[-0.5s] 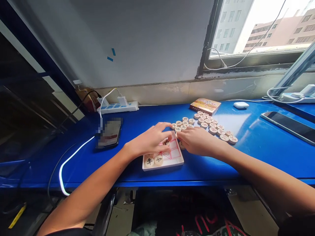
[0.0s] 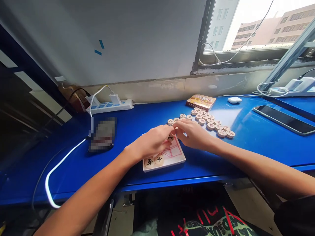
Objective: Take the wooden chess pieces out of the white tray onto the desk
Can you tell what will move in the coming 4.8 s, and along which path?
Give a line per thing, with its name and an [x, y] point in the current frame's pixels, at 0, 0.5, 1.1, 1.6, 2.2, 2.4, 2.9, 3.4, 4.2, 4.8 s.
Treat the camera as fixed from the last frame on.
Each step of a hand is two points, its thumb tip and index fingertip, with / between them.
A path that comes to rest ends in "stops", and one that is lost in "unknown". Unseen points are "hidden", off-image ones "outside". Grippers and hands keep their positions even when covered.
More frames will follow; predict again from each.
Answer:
left hand: [172, 143]/[175, 139] [176, 137]/[172, 124] [175, 139]/[177, 129] [175, 139]/[178, 130] [174, 137]/[179, 130] [174, 136]/[178, 131] [172, 132]/[176, 125] [171, 138]/[180, 124] [173, 136]/[178, 126] [172, 133]/[181, 123]
right hand: [178, 130]/[177, 133] [176, 138]/[169, 136] [174, 143]/[177, 141] [174, 141]/[179, 142] [174, 143]/[177, 142] [174, 141]/[175, 140] [172, 139]/[170, 135] stops

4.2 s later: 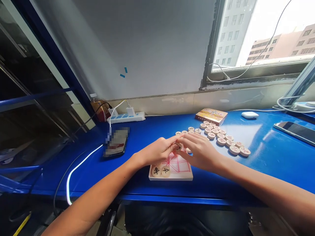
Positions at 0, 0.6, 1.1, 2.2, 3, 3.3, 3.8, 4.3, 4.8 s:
wooden chess piece with black 士 character: [179, 146] [178, 146] [178, 151] [181, 140] [178, 139] [181, 142] [201, 147] hidden hidden
wooden chess piece with black 卒 character: [165, 170] [165, 170] [165, 170] [165, 170] [165, 170] [165, 170] [165, 170] [167, 168] [171, 160]
left hand: [179, 146]/[185, 136] [178, 142]/[188, 134] [177, 149]/[186, 142] [180, 144]/[182, 129] [182, 141]/[185, 136] [181, 143]/[183, 133] [177, 154]/[185, 141] [171, 166]/[177, 156] [171, 164]/[172, 159]
right hand: [177, 148]/[178, 146] [178, 150]/[177, 146] [178, 154]/[177, 151] [181, 145]/[179, 140] [184, 140]/[182, 144] [179, 146]/[176, 141] [202, 150]/[200, 147] [198, 142]/[190, 132] [188, 146]/[180, 133]

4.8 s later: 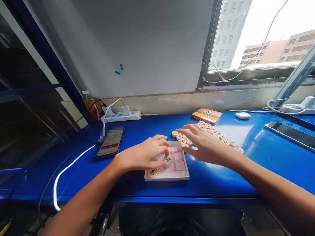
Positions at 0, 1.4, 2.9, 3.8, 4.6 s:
wooden chess piece with black 卒 character: [167, 160] [178, 144] [176, 148] [173, 149] [173, 149]
left hand: [167, 164]/[168, 160] [173, 150]/[174, 142] [175, 154]/[173, 149] [174, 154]/[172, 148] [172, 154]/[172, 148]
right hand: [184, 146]/[177, 133] [177, 149]/[174, 146] [178, 154]/[174, 150] [179, 152]/[174, 153] [180, 150]/[178, 155]

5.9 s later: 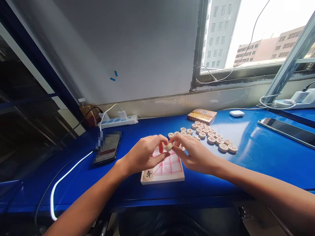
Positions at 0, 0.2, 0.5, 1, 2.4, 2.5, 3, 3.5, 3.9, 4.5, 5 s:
wooden chess piece with black 卒 character: [169, 147] [169, 147] [169, 148] [169, 149] [169, 147] [169, 147] [169, 149] [186, 125] [190, 128] [189, 132] [189, 132]
left hand: [167, 153]/[167, 148] [167, 154]/[167, 149] [168, 154]/[168, 150] [168, 155]/[167, 150] [166, 154]/[167, 149] [167, 154]/[167, 149] [169, 154]/[166, 151] [169, 155]/[167, 154] [171, 164]/[169, 164] [170, 166]/[171, 165] [167, 159]/[169, 158]
right hand: [174, 148]/[170, 146] [174, 148]/[170, 146] [176, 149]/[172, 149] [174, 150]/[172, 149] [171, 151]/[170, 146] [171, 152]/[170, 146] [171, 152]/[175, 150] [189, 126]/[188, 126] [193, 128]/[191, 129] [197, 134]/[194, 137] [191, 140]/[188, 142]

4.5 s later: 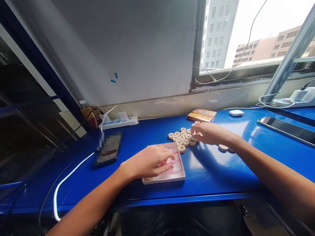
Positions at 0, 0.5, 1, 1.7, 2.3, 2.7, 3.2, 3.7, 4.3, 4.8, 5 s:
wooden chess piece with black 炮 character: hidden hidden [154, 158] [157, 159] [155, 152] [167, 159] [167, 151] [172, 154] [172, 147] [171, 145] [170, 144]
left hand: [171, 165]/[172, 165] [168, 159]/[170, 157] [157, 164]/[158, 161] [161, 162]/[161, 161] [159, 155]/[160, 154] [169, 163]/[170, 162] [169, 157]/[172, 153] [168, 161]/[171, 155] [170, 163]/[167, 163] [169, 164]/[170, 162] [169, 163]/[170, 160]
right hand: [197, 134]/[194, 136] [191, 140]/[188, 141] [202, 133]/[198, 131] [199, 135]/[192, 137] [190, 135]/[189, 138] [177, 152]/[177, 156] [175, 154]/[173, 149] [173, 160]/[174, 156] [173, 152]/[175, 150] [173, 151]/[167, 140] [174, 149]/[167, 137]

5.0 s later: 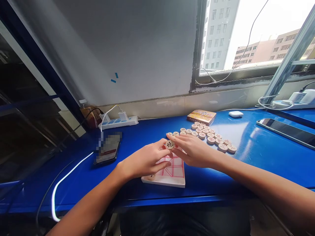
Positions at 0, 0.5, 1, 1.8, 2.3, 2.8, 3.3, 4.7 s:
wooden chess piece with black 炮 character: [169, 144] [169, 140] [170, 142] [182, 136] [194, 135] [194, 135] hidden hidden
wooden chess piece with black 車 character: [151, 176] [151, 176] [151, 176] [151, 176] [151, 176] [151, 176] [155, 161] [170, 158]
left hand: [168, 163]/[169, 160] [169, 160]/[173, 152] [168, 161]/[172, 155] [171, 164]/[179, 158] [154, 167]/[160, 163] [155, 160]/[156, 160] [156, 166]/[157, 163] [167, 162]/[167, 163]
right hand: [173, 149]/[167, 137] [176, 141]/[172, 140] [173, 147]/[170, 144] [185, 140]/[186, 140] [198, 139]/[191, 136] [196, 138]/[190, 137] [186, 150]/[182, 146] [171, 165]/[174, 159]

